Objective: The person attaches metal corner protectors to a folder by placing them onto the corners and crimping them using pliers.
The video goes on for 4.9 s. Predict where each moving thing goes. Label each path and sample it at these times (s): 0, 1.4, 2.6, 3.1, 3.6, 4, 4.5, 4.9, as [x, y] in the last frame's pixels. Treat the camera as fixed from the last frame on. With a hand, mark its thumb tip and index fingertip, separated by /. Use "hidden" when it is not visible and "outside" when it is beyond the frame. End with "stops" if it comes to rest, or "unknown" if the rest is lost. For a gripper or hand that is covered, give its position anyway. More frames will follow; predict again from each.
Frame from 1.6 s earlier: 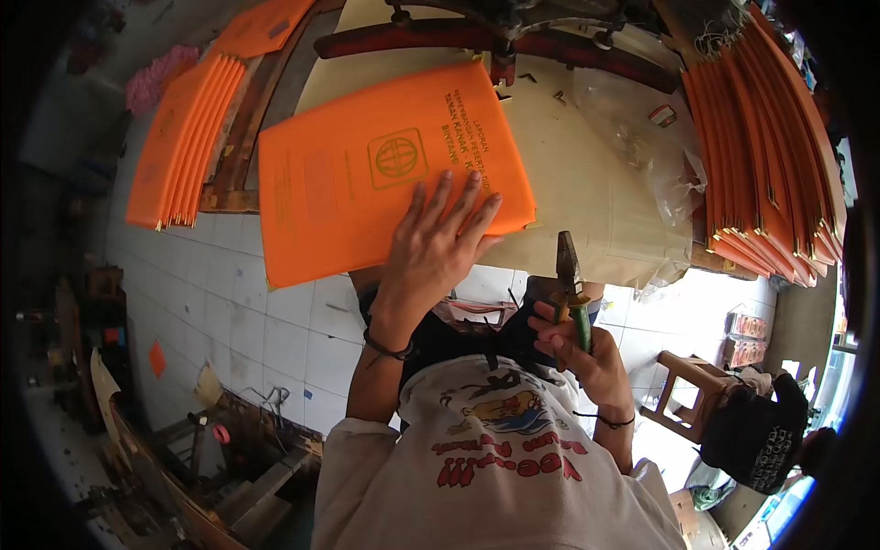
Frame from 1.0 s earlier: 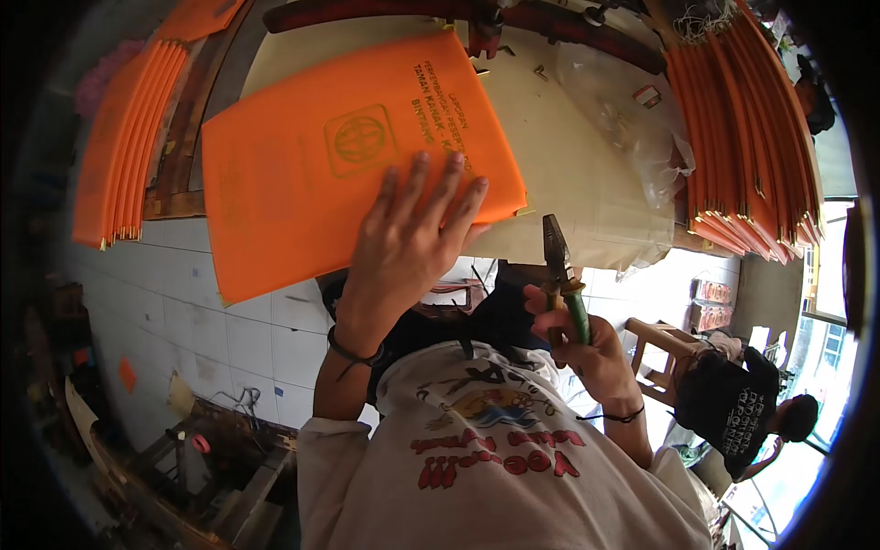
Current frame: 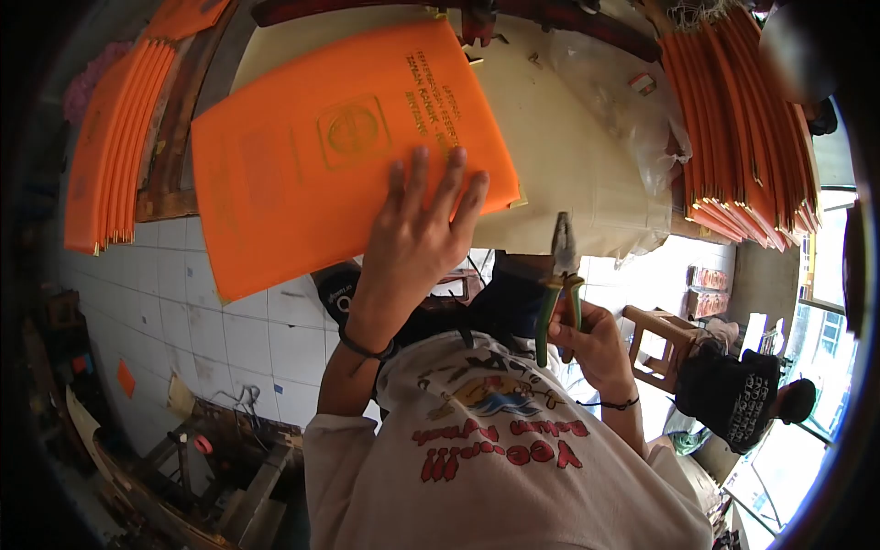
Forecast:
orange folder with gold print: [346, 143] [326, 157] [337, 152] [336, 152] [339, 150] stops
green-handled pliers: [564, 279] [548, 284] [536, 268] stops
left hand: [449, 211]/[474, 168] [483, 217]/[523, 198] [491, 210]/[519, 192] [491, 211]/[519, 188] [489, 212]/[515, 190] [497, 212]/[517, 189] stops
right hand: [549, 331]/[551, 320] [536, 350]/[526, 312] [532, 339]/[516, 286] [534, 335]/[519, 294] [530, 333]/[518, 296] [534, 321]/[524, 294] [536, 336]/[515, 275] [528, 318]/[516, 280]

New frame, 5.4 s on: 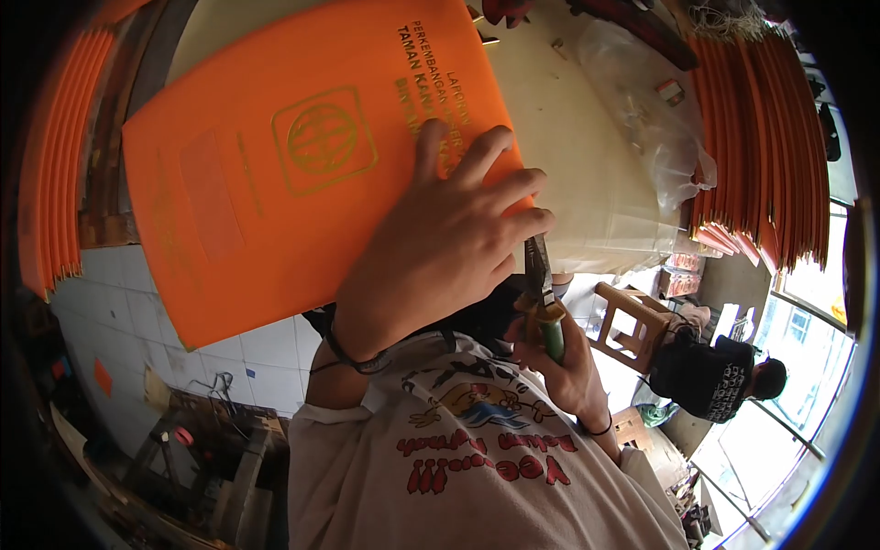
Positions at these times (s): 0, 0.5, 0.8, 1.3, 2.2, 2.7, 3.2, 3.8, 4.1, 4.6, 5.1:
right hand: [521, 345]/[520, 312] [524, 348]/[519, 321] [522, 342]/[520, 320] [530, 357]/[525, 325] [524, 369]/[516, 325] [524, 368]/[512, 331] [520, 342]/[519, 326] [522, 356]/[520, 323] [520, 370]/[516, 314] [521, 376]/[522, 311] [525, 368]/[516, 316]

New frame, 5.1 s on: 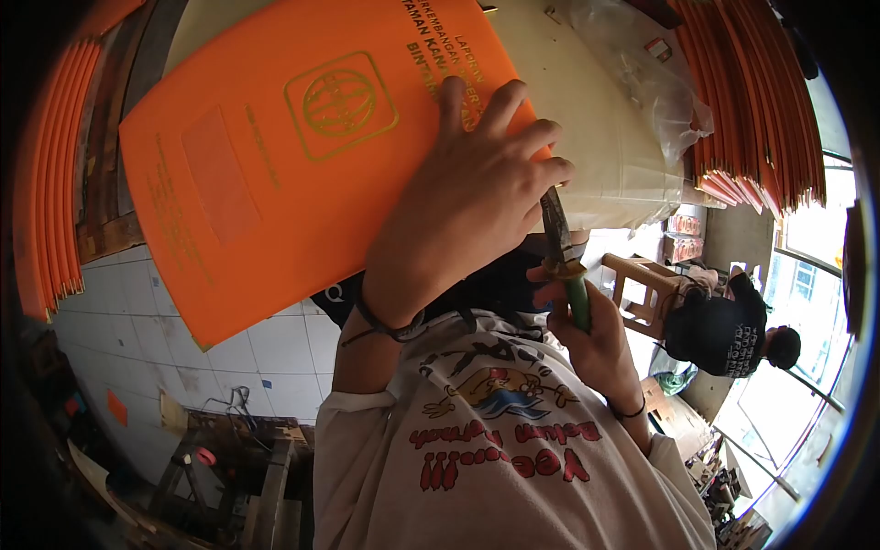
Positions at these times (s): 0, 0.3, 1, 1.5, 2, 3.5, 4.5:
orange folder with gold print: [319, 132] [319, 131] [323, 132] [339, 125] [338, 125] [299, 128] [307, 126]
green-handled pliers: [567, 261] [566, 259] [563, 257] [565, 257] [590, 267] [662, 124] [659, 123]
left hand: [536, 194]/[552, 171] [534, 192]/[550, 172] [534, 194]/[548, 171] [531, 194]/[560, 175] [550, 204]/[562, 183] [205, 353]/[183, 344] [169, 316]/[160, 296]
right hand: [560, 325]/[544, 273] [550, 302]/[548, 271] [543, 288]/[543, 271] [559, 320]/[549, 278] [586, 319]/[576, 273] [661, 166]/[658, 154] [661, 166]/[658, 156]

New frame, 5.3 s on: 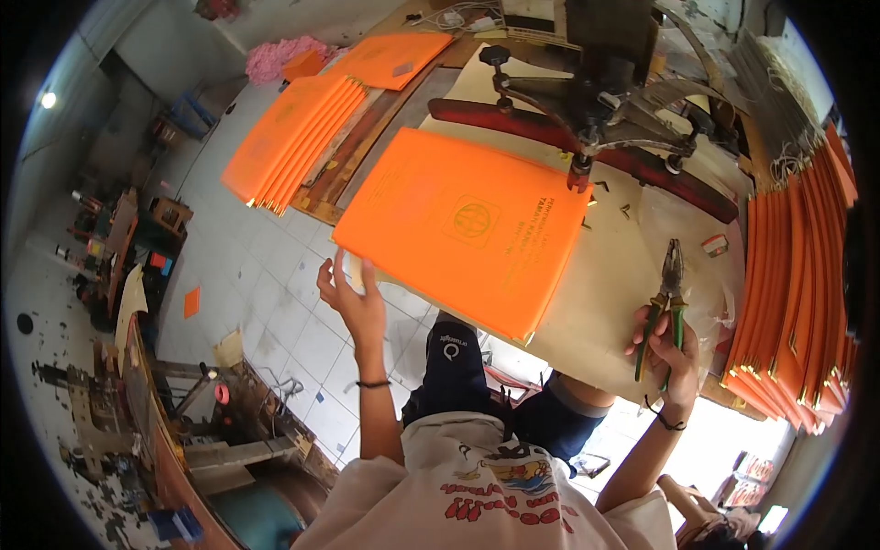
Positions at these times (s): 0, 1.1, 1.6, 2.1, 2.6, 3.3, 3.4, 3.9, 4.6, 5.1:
orange folder with gold print: [462, 223] [459, 202] [456, 203] [452, 205] [443, 208] stops
left hand: [370, 261]/[342, 246] [498, 293]/[483, 224] [635, 249]/[603, 197] [524, 310]/[503, 233] [513, 303]/[495, 238] [484, 320]/[470, 258] [476, 321]/[469, 257] [569, 193]/[548, 141] [579, 194]/[558, 143] [581, 206]/[559, 146]

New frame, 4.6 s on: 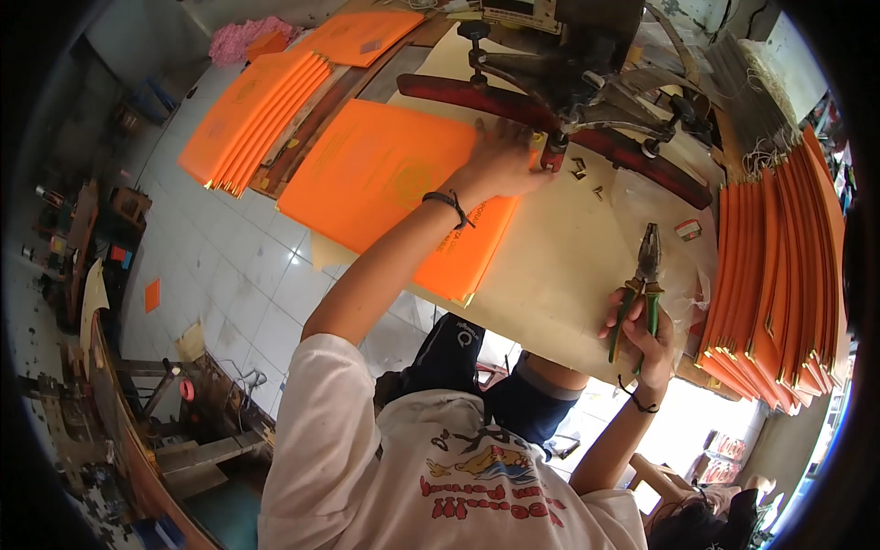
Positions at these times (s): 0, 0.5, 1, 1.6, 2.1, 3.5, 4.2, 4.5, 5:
green-handled pliers: [642, 286] [642, 284] [643, 283] [643, 285] [644, 289] [642, 297] [644, 301] [643, 304] [648, 296]
left hand: [551, 175]/[531, 123] [553, 186]/[531, 126] [575, 221]/[569, 156] [463, 320]/[486, 222] [460, 311]/[475, 294] [464, 314]/[482, 291] [462, 311]/[473, 296] [466, 311]/[484, 282] [468, 312]/[467, 287]

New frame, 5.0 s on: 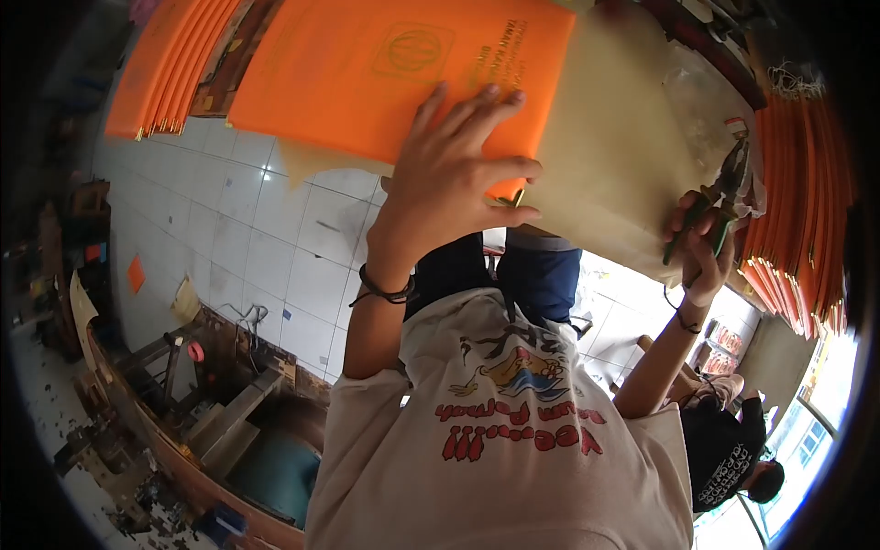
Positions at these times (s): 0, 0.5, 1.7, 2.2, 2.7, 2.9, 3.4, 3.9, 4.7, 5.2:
orange folder with gold print: [407, 74] [395, 97] [375, 75] [385, 85] [380, 91] [381, 94] [380, 91] [380, 85] [382, 91] [383, 92]
green-handled pliers: [719, 201] [713, 201] [506, 302] [488, 295] [478, 304] [478, 301] [474, 300] [470, 298] [463, 289] [474, 286]
left hand: [521, 212]/[519, 179] [467, 263]/[460, 222] [403, 233]/[381, 200] [402, 231]/[387, 194] [400, 246]/[387, 200] [400, 246]/[387, 202] [400, 242]/[387, 203] [401, 245]/[388, 207] [408, 252]/[390, 208] [409, 249]/[395, 208]
right hand: [696, 237]/[699, 226] [697, 231]/[705, 222] [510, 344]/[495, 328] [498, 351]/[468, 313] [486, 358]/[456, 314] [483, 353]/[454, 317] [479, 356]/[450, 322] [473, 354]/[445, 314] [450, 317]/[460, 291] [466, 317]/[471, 287]

